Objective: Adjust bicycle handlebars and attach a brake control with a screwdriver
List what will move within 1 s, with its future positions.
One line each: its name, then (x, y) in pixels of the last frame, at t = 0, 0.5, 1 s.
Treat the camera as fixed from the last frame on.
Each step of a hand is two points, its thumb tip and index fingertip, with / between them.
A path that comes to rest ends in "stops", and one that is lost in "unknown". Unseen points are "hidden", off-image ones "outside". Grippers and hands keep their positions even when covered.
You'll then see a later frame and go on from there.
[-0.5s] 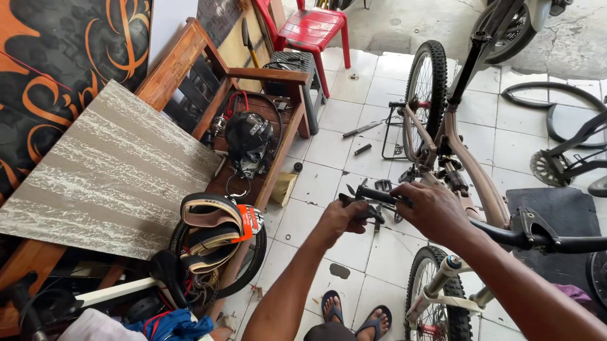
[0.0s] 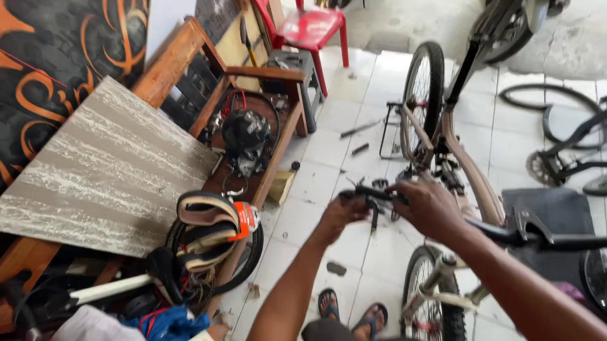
left hand: (365, 200)/(362, 197) (373, 205)/(370, 206) (363, 197)/(364, 180)
right hand: (393, 203)/(388, 193) (393, 207)/(390, 196) (447, 226)/(448, 216)

